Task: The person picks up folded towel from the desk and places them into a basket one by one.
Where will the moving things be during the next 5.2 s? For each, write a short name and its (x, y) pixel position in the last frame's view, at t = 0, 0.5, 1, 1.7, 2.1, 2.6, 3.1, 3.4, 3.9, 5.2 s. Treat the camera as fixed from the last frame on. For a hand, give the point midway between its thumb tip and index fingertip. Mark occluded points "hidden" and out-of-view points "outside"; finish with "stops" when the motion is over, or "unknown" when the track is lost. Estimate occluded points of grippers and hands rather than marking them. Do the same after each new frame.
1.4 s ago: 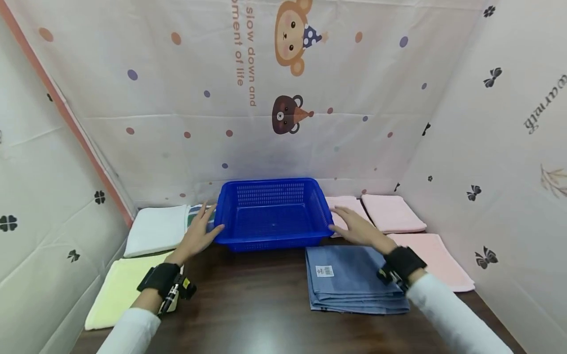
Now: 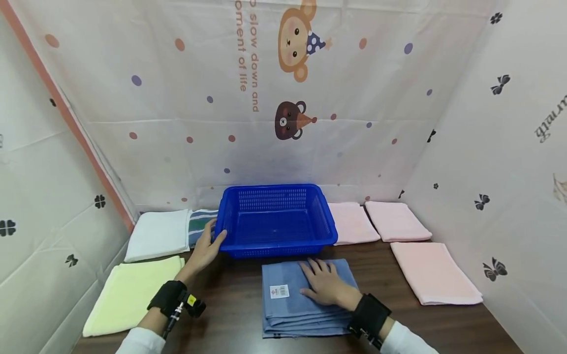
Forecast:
folded blue towel: (309, 297) (294, 298) (278, 299) (271, 305) (269, 305) (268, 297) (261, 209) (262, 202) (266, 216) (269, 225)
left hand: (218, 226) (219, 281) (238, 288) (226, 313) (228, 305) (217, 290) (216, 204) (228, 198) (232, 202) (238, 211)

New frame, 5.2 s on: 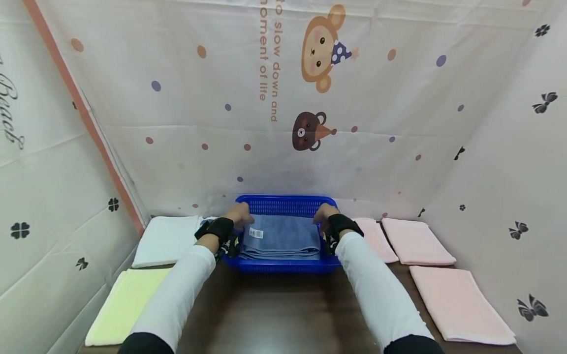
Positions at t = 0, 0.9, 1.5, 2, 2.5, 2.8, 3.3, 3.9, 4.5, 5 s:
folded pink towel: (458, 303) (458, 303) (456, 304) (446, 308) (437, 311) (410, 321) (356, 319) (301, 314) (287, 320) (287, 320)
left hand: (250, 222) (232, 236) (231, 235) (232, 236) (230, 236) (231, 235) (231, 233) (236, 282) (254, 303) (259, 305)
right hand: (318, 227) (426, 263) (456, 294) unknown

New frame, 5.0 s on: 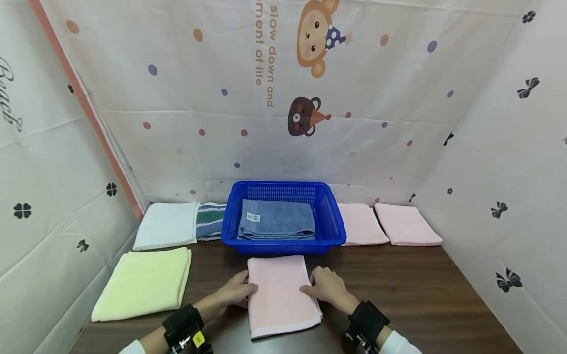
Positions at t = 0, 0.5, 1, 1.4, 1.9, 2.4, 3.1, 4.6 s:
folded pink towel: (282, 296) (284, 296) (286, 298) (285, 298) (285, 299) (292, 260) (303, 211) (303, 216)
left hand: (255, 285) (256, 288) (259, 293) (258, 292) (259, 296) (264, 250) (286, 208) (229, 209)
right hand: (308, 294) (311, 296) (310, 283) (301, 291) (304, 292) (318, 248) (324, 206) (354, 230)

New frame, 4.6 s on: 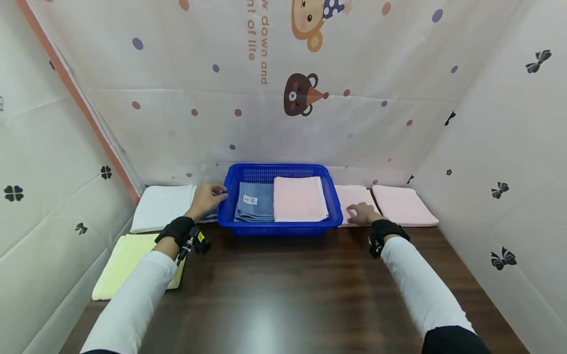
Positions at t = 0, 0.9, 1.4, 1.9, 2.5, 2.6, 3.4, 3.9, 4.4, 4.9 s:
folded pink towel: (354, 205) (362, 239) hidden hidden (286, 280) (277, 279) (273, 277) (274, 281) (270, 286) (261, 213)
left hand: (225, 194) (215, 201) (212, 253) (232, 275) (247, 280) (246, 279) (248, 277) (252, 279) (249, 280) (238, 208)
right hand: (352, 214) (368, 241) unknown

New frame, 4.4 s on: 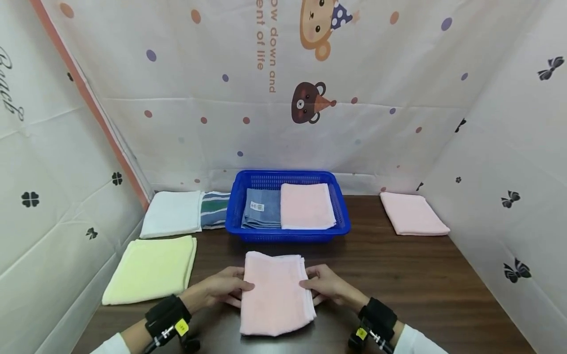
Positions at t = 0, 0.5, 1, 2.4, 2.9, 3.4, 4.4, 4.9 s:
folded pink towel: (276, 293) (265, 215) (261, 193) (261, 209) stops
folded pink towel: (414, 213) (414, 213) (414, 213) (414, 213) (413, 219) (411, 224) (368, 276) (325, 293)
left hand: (256, 286) (246, 214) (248, 197) (226, 214) (229, 222) (228, 222) (225, 228) (244, 271)
right hand: (299, 285) (297, 210) (285, 197) (349, 204) unknown

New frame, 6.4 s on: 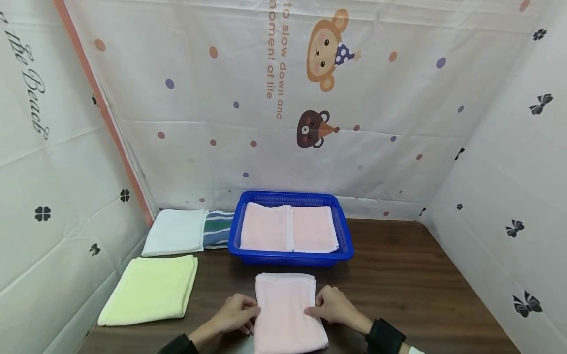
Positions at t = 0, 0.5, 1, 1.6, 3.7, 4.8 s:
folded pink towel: (288, 313) (282, 311) (281, 310) (302, 218) (311, 229) (311, 229)
left hand: (262, 319) (254, 314) (258, 302) (281, 215) unknown
right hand: (314, 320) (308, 307) (304, 307) (327, 218) (356, 272) (354, 294)

